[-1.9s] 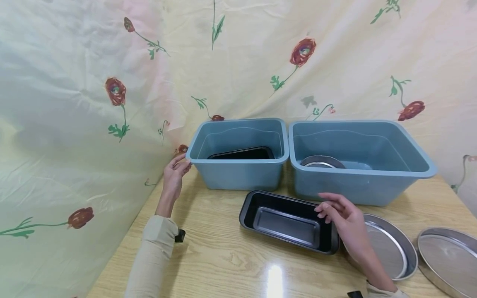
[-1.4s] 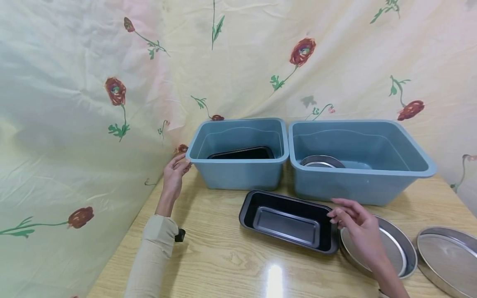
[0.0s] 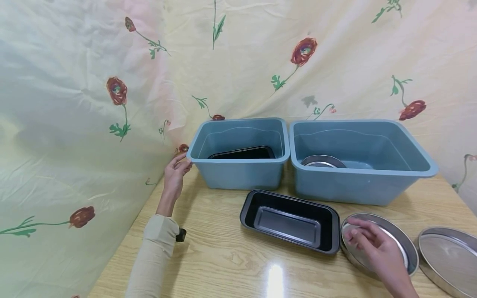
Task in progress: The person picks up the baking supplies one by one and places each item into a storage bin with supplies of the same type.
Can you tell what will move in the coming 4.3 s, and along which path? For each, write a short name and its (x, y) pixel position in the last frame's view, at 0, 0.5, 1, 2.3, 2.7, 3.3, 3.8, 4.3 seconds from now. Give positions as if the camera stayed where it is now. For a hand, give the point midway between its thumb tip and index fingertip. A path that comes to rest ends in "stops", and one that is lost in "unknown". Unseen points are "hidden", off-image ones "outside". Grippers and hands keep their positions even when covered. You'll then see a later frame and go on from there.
right hand: (357, 226) (356, 233) (352, 241) (347, 242) (346, 240) (345, 240) (345, 240) (349, 237)

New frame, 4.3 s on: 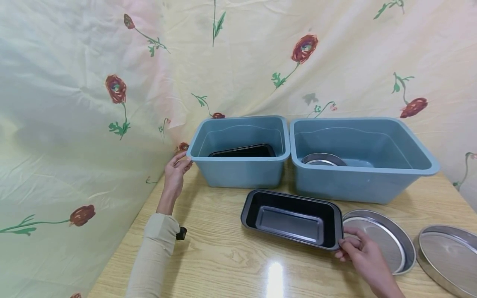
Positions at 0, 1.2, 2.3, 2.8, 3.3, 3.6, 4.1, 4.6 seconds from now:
black rectangular loaf pan: (291, 220) (294, 220) (297, 212) (295, 209) (291, 207) (290, 205) (288, 202) (288, 200)
right hand: (349, 236) (353, 233) (356, 224) (355, 219) (352, 215) (350, 213) (350, 212) (351, 209)

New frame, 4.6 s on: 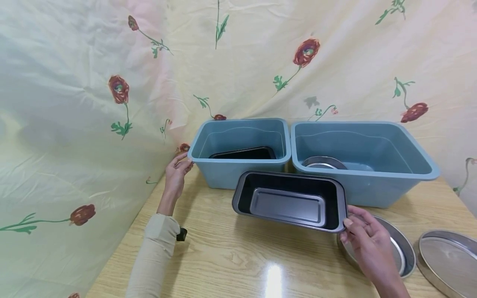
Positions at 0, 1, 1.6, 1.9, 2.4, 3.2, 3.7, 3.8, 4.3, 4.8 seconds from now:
black rectangular loaf pan: (288, 202) (285, 195) (282, 189) (280, 186) (276, 181) (269, 174) (263, 169) (262, 168) (258, 163) (255, 157)
right hand: (351, 212) (349, 206) (346, 197) (345, 193) (341, 189) (332, 180) (325, 175) (324, 175) (320, 169) (316, 164)

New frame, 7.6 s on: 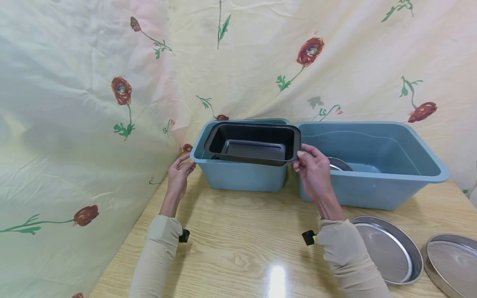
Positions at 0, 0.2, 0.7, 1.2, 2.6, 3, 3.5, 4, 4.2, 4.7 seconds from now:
black rectangular loaf pan: (253, 144) (252, 143) (250, 141) (248, 140) (245, 154) stops
right hand: (306, 148) (305, 147) (302, 143) (299, 141) (284, 138) (291, 143) (298, 150) (307, 156) (314, 159) (334, 165)

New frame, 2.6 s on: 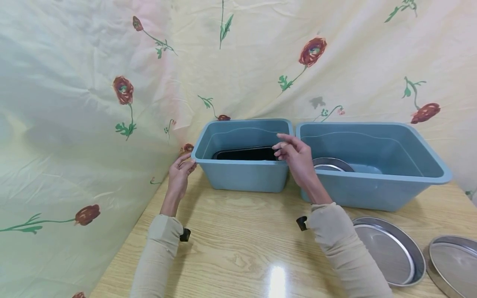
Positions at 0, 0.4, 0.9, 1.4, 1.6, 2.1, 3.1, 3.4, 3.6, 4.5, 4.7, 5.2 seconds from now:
left hand: (201, 157) (201, 157) (201, 157) (201, 157) (202, 161) (217, 174) (267, 195) (277, 200) (282, 202) (307, 210) (311, 212) (322, 218)
right hand: (286, 138) (293, 143) (300, 151) (309, 157) (317, 159) (336, 166) (369, 178) (379, 182) (383, 183) (429, 187) (437, 189) (456, 189)

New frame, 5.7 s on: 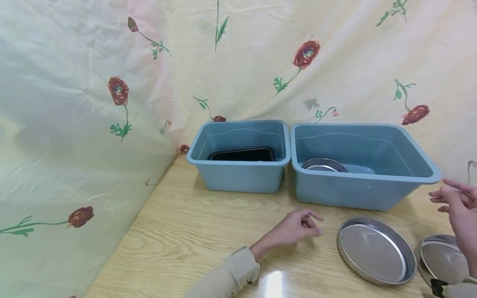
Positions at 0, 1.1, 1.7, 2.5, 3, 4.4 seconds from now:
left hand: (331, 227) (342, 233) (345, 231) (351, 235) stops
right hand: (452, 184) (449, 176) (445, 173) stops

